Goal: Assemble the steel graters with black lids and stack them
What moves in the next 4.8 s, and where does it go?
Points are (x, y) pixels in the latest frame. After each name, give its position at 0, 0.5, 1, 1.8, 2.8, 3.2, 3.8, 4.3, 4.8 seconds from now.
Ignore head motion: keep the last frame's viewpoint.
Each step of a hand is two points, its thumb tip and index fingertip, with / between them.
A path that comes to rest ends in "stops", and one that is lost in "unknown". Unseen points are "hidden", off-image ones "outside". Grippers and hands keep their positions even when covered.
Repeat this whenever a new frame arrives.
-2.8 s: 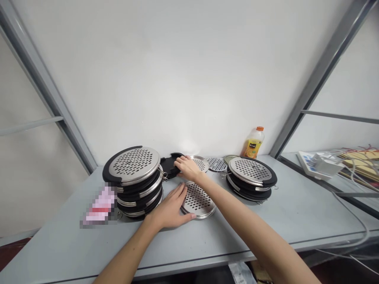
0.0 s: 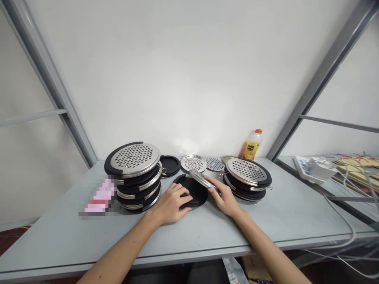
round perforated steel grater: (203, 180) (200, 187) (199, 188) (197, 188) (196, 188) (195, 189) stops
left hand: (191, 208)/(195, 201) (185, 192)/(185, 181) (184, 195)/(189, 186) (189, 202)/(186, 181) (192, 208)/(188, 183) (193, 208)/(185, 181) (191, 206)/(182, 175) (191, 207)/(181, 172) (190, 205)/(184, 176)
right hand: (210, 188)/(205, 177) (203, 203)/(198, 187) (204, 188)/(198, 185) (205, 189)/(200, 183) (198, 196)/(194, 182) (197, 192)/(192, 182) (204, 203)/(199, 176) (203, 207)/(198, 180) (205, 206)/(199, 176)

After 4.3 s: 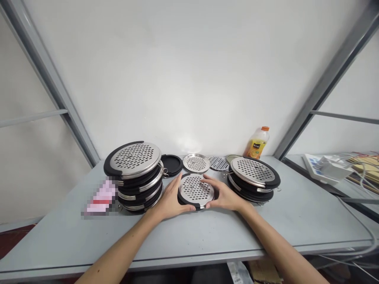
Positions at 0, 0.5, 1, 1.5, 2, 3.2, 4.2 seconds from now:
round black lid: (195, 193) (195, 192) (195, 193) (194, 192) (194, 192) (196, 183) (196, 189)
round perforated steel grater: (196, 191) (196, 191) (196, 191) (196, 191) (196, 191) (197, 179) (196, 186)
left hand: (194, 209)/(183, 172) (193, 207)/(186, 176) (192, 206)/(186, 178) (192, 207)/(187, 180) (191, 207)/(187, 180) (188, 189)/(187, 174) (186, 197)/(196, 183)
right hand: (207, 209)/(201, 180) (208, 207)/(203, 176) (210, 206)/(204, 176) (208, 207)/(203, 177) (208, 208)/(202, 178) (211, 184)/(210, 175) (207, 193)/(199, 181)

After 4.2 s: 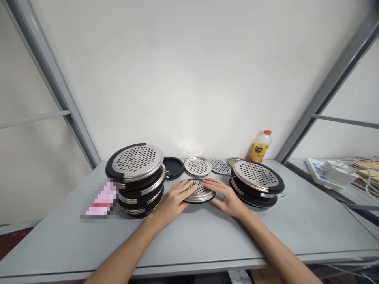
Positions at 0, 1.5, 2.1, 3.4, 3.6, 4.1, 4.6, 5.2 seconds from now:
round black lid: (198, 193) (197, 193) (199, 192) (201, 189) (200, 189) (209, 196) (202, 204) (199, 199)
round perforated steel grater: (198, 190) (198, 190) (200, 188) (199, 187) (198, 187) (200, 197) (202, 207) (199, 202)
left hand: (188, 200)/(198, 187) (188, 201)/(197, 187) (192, 197)/(196, 182) (188, 194)/(193, 183) (190, 195)/(192, 183) (195, 227)/(205, 191) (195, 231)/(203, 204) (203, 224)/(201, 199)
right hand: (209, 198)/(202, 184) (213, 201)/(201, 184) (211, 195)/(206, 182) (214, 191)/(210, 182) (214, 189)/(213, 179) (216, 180)/(212, 172) (206, 191)/(202, 181) (207, 194)/(202, 185)

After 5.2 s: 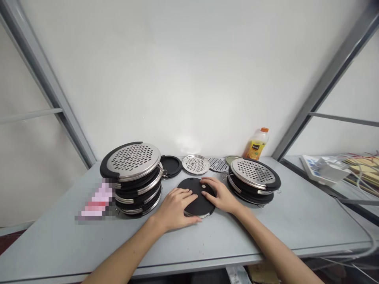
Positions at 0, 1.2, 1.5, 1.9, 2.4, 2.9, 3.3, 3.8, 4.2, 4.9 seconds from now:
short stack of lidded graters: (253, 181) (249, 179) (248, 179) (244, 179) (245, 179) (246, 180) stops
small metal wire clip: hidden hidden hidden hidden hidden hidden (268, 188) (287, 167) (229, 164) (198, 176)
left hand: (201, 222)/(199, 197) (202, 218)/(192, 192) (202, 218)/(193, 192) (201, 217)/(196, 187) (241, 171)/(227, 165) (244, 177)/(227, 167) (246, 182)/(226, 172) (254, 184)/(228, 174) (210, 199)/(214, 185) (188, 195)/(190, 185)

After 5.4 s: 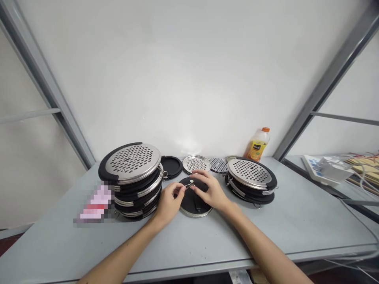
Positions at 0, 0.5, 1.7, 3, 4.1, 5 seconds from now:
round black lid: (195, 196) (196, 197) (194, 204) (198, 209) (194, 210) (195, 211)
round perforated steel grater: (195, 200) (196, 200) (195, 207) hidden hidden hidden
small metal wire clip: (188, 185) (199, 178) (204, 173) (192, 182) (191, 184) hidden
left hand: (185, 187)/(187, 189) (187, 194)/(189, 186) (195, 226)/(198, 199) (195, 192)/(193, 181) (191, 192)/(191, 182) (192, 192)/(190, 187)
right hand: (192, 188)/(189, 179) (200, 180)/(196, 177) (207, 171)/(202, 168) (195, 183)/(191, 180) (195, 185)/(187, 184) (196, 186)/(188, 188)

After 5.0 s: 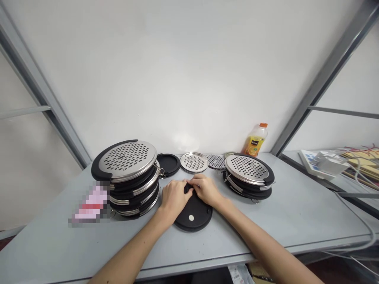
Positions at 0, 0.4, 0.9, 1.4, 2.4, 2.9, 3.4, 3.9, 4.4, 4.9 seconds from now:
round black lid: (192, 207) (193, 208) (193, 208) (192, 207) (198, 187) (196, 191) (191, 190) (192, 192) (191, 191) (227, 174)
round perforated steel grater: hidden hidden hidden hidden (201, 186) (198, 186) (192, 186) (192, 189) (192, 187) (227, 169)
left hand: (189, 189)/(188, 184) (189, 188)/(189, 186) (191, 189)/(193, 182) (193, 245)/(202, 204) (187, 204)/(193, 187) (187, 202)/(191, 191) (189, 206)/(189, 184) (188, 209)/(187, 184) (187, 201)/(186, 182) (183, 202)/(185, 183)
right hand: (193, 183)/(185, 185) (194, 184)/(187, 188) (196, 182)/(189, 181) (198, 178)/(193, 177) (201, 169)/(198, 170) (210, 162)/(200, 164) (198, 211)/(188, 186) (201, 215)/(195, 179) (196, 212)/(187, 188) unknown

